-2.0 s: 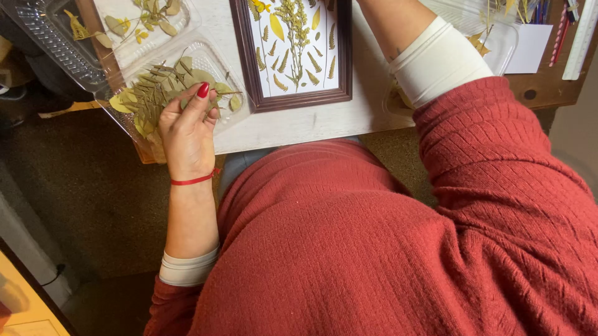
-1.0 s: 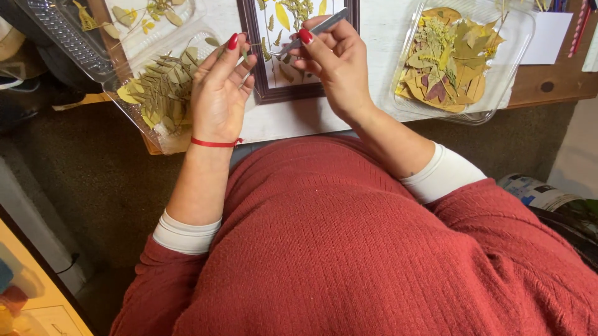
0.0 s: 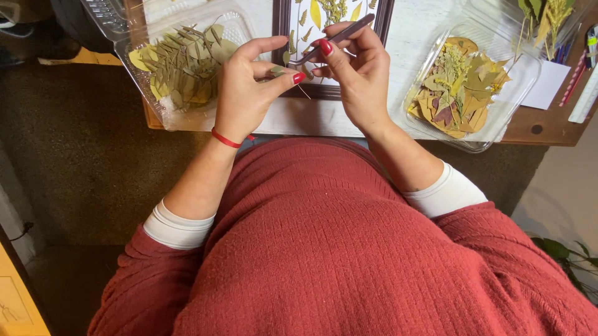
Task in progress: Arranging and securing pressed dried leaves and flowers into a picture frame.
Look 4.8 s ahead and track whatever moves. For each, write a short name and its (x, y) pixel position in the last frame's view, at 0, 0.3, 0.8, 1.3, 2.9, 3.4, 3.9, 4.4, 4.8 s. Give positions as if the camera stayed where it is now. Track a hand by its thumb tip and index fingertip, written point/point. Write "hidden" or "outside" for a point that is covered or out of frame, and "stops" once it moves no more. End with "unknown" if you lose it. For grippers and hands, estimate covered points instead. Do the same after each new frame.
metal tweezers: (336, 38) (339, 39) (329, 61) (406, 31) hidden hidden hidden outside outside
dried green leafy sprig: (291, 76) (295, 78) (288, 83) (214, 59) (206, 62) (206, 61) (206, 62) (206, 67) (202, 74)
small green oval leaf: (287, 58) (292, 59) (290, 65) hidden hidden hidden hidden hidden outside
left hand: (297, 77)/(285, 40) (301, 80)/(291, 46) (297, 91)/(288, 51) (212, 61)/(207, 48) (209, 66)/(205, 50) (210, 66)/(205, 50) (209, 67)/(205, 50) (210, 72)/(206, 57) (208, 75)/(202, 63)
right hand: (329, 46)/(330, 31) (326, 47)/(330, 35) (320, 60)/(322, 56) (394, 34)/(398, 27) unknown

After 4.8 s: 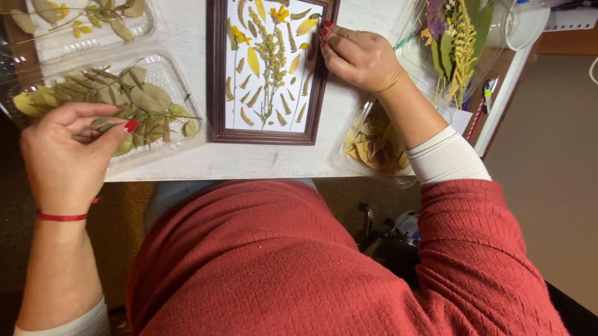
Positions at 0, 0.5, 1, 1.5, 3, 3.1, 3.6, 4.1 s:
metal tweezers: (326, 31) (320, 29) (324, 30) (325, 29) (420, 85) (416, 98) (389, 126) (334, 166)
dried green leafy sprig: (116, 124) (114, 123) (118, 123) (119, 126) (83, 81) (74, 77) (64, 78) hidden
left hand: (125, 125)/(116, 111) (122, 125)/(112, 108) (125, 126)/(116, 110) (126, 127)/(117, 113) (74, 87)/(63, 69) (64, 85)/(59, 67) (38, 80)/(52, 61) outside
right hand: (332, 50)/(328, 48) (329, 49)/(325, 45) (332, 48)/(328, 45) (337, 50)/(330, 43) (422, 83)/(435, 83) (417, 94)/(427, 93) (389, 123)/(401, 123) (334, 164)/(334, 159)

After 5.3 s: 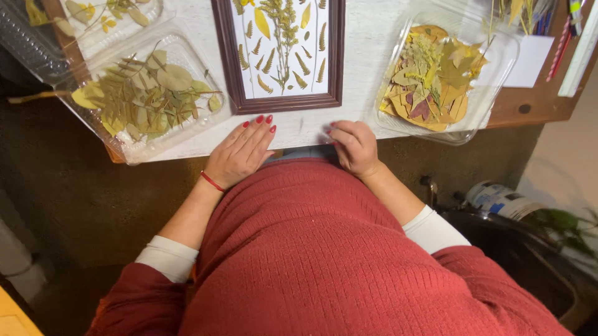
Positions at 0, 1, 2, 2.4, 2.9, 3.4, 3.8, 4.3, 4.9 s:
metal tweezers: (333, 140) (267, 76) (333, 75) (326, 78) (281, 74) (286, 60) (291, 57) (281, 64) (290, 65)
thin stem with small oval leaves: hidden hidden hidden (178, 126) (200, 127) (226, 115) stops
small green oval leaf: hidden hidden hidden hidden (209, 112) (239, 100) stops
left hand: (272, 150)/(272, 125) (186, 125)/(176, 132) (173, 127)/(174, 131) (169, 136)/(165, 139) (186, 148)/(183, 155) (211, 136)/(207, 144) stops
right hand: (332, 136)/(334, 132) (264, 69)/(260, 73) (334, 66)/(328, 71) (328, 70)/(323, 75) (268, 87)/(270, 64) (273, 81)/(283, 46) (281, 71)/(293, 37) (270, 82)/(280, 47) (273, 79)/(287, 58)

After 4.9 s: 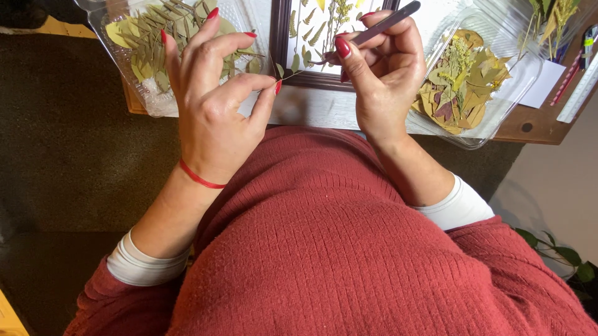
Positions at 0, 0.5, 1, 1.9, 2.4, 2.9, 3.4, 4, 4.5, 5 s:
metal tweezers: (368, 34) (354, 38) (361, 39) (372, 50) (326, 30) (310, 33) (305, 33) (304, 31) (307, 31) (374, 16)
thin stem with small oval leaves: (291, 73) (293, 75) (295, 77) (289, 80) (203, 71) (203, 72) hidden hidden hidden hidden
small green oval leaf: (307, 57) (309, 64) (311, 65) (314, 62) (296, 54) (285, 58) (283, 61) (281, 64) (233, 35) (233, 35)
left hand: (268, 91)/(268, 96) (268, 90)/(265, 96) (271, 92)/(268, 98) (268, 91)/(265, 98) (191, 83)/(189, 84) (187, 87)/(188, 83) (193, 90)/(198, 79) (190, 94)/(197, 81) (190, 94)/(197, 82) (192, 86)/(197, 74)
right hand: (346, 44)/(367, 25) (335, 53)/(352, 24) (339, 48)/(358, 30) (342, 52)/(366, 43) (314, 40)/(325, 25) (301, 42)/(310, 27) (299, 42)/(303, 27) (298, 45)/(303, 27) (302, 43)/(307, 27) (375, 11)/(390, 5)

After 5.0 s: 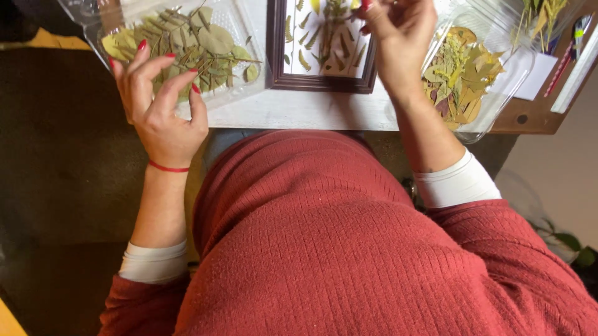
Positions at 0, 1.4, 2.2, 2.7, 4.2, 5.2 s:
metal tweezers: (366, 7) (354, 46) (305, 15) (297, 19) outside outside
left hand: (190, 90)/(194, 78) (180, 85)/(172, 75) (147, 75)/(137, 66) (147, 67)/(139, 58) (157, 69)/(152, 63) (87, 74)/(64, 51)
right hand: (368, 2)/outside (336, 48)/(352, 39) (304, 19)/(316, 15) (287, 27)/(298, 10) outside outside

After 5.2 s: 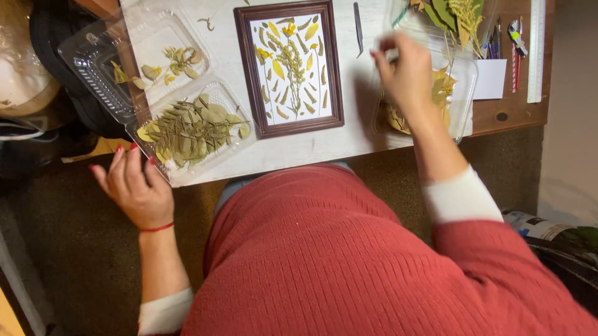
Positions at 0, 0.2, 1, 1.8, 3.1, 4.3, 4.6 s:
left hand: (149, 163)/(136, 151) (118, 177)/(97, 167) (194, 121)/(193, 117) (270, 129)/(239, 71) (267, 121)/(234, 58) (271, 122)/(234, 61) (279, 119)/(244, 59)
right hand: (373, 50)/(380, 44) (359, 146)/(359, 141) (393, 107)/(393, 104) (318, 123)/(340, 64) (320, 120)/(334, 77) (324, 116)/(336, 78) (359, 110)/(367, 84)

